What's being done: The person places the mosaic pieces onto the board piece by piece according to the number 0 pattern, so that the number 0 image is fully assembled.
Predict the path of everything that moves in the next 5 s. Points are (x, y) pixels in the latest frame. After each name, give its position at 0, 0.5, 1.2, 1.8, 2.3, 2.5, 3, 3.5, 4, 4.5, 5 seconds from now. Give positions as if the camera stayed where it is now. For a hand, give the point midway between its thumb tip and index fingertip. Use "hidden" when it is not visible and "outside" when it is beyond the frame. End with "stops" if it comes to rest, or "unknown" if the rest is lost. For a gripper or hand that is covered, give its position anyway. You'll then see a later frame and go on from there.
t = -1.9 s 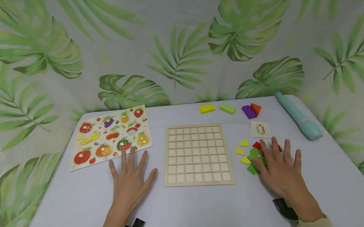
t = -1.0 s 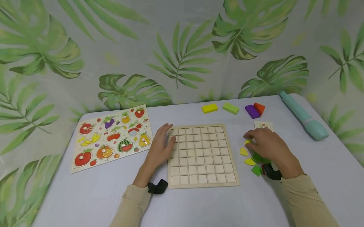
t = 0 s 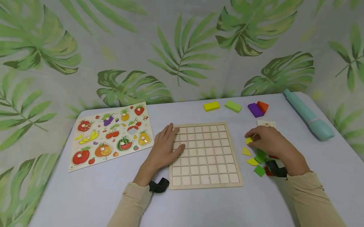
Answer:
yellow quarter-circle tile: (249, 141) (248, 139) (235, 136) (216, 133) (207, 136) (201, 137) (192, 138) stops
right hand: (248, 142) (247, 141) (235, 137) (217, 136) (207, 137) (201, 138) (192, 138) (194, 140) (209, 142) (226, 141) (244, 137)

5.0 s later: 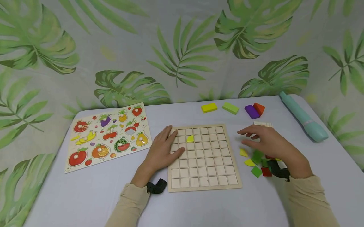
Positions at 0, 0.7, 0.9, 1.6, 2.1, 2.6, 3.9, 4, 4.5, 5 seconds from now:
red square tile: (261, 147) (261, 147) (260, 146) (247, 141) (234, 138) (216, 138) (198, 137) stops
right hand: (242, 138) (259, 146) (260, 146) (247, 142) (234, 139) (217, 139) (199, 138) (199, 138) (209, 141) (230, 148)

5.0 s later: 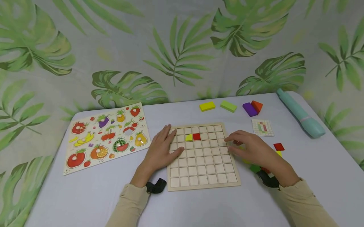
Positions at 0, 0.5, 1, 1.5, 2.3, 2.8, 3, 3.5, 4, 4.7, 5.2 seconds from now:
yellow quarter-circle tile: (242, 151) (242, 151) (241, 149) (236, 146) (211, 137) (205, 136) stops
right hand: (228, 146) (243, 154) (242, 151) (236, 148) (213, 138) (206, 137) (206, 137) (210, 137) (229, 138) (261, 138) (278, 145)

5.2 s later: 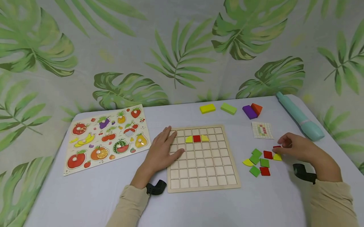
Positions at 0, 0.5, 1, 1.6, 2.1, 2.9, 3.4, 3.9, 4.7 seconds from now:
red square tile: (277, 148) (275, 145) (270, 142) (249, 137) (230, 139) (210, 142) (206, 145) stops
right hand: (277, 147) (273, 146) (268, 143) (247, 138) (230, 139) (210, 143) (206, 146) (207, 145) (215, 145)

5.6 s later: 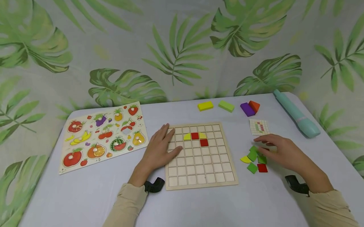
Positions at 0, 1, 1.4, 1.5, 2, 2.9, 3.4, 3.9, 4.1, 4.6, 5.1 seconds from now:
red square tile: hidden (259, 147) (246, 144) (242, 144) (223, 144) (206, 150) stops
right hand: (257, 146) (260, 149) (247, 146) (243, 145) (224, 145) (208, 152) (207, 152) (216, 151) (226, 150) (250, 152) (261, 163)

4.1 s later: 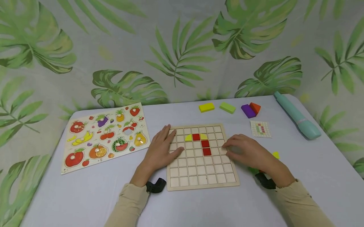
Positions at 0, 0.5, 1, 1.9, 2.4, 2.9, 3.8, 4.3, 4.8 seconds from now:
red square tile: (263, 170) (263, 170) (263, 170) (254, 162) (227, 158) (210, 160) stops
right hand: (227, 151) (251, 153) (262, 164) (256, 164) (229, 159) (211, 161) (236, 159) (246, 160) (240, 160)

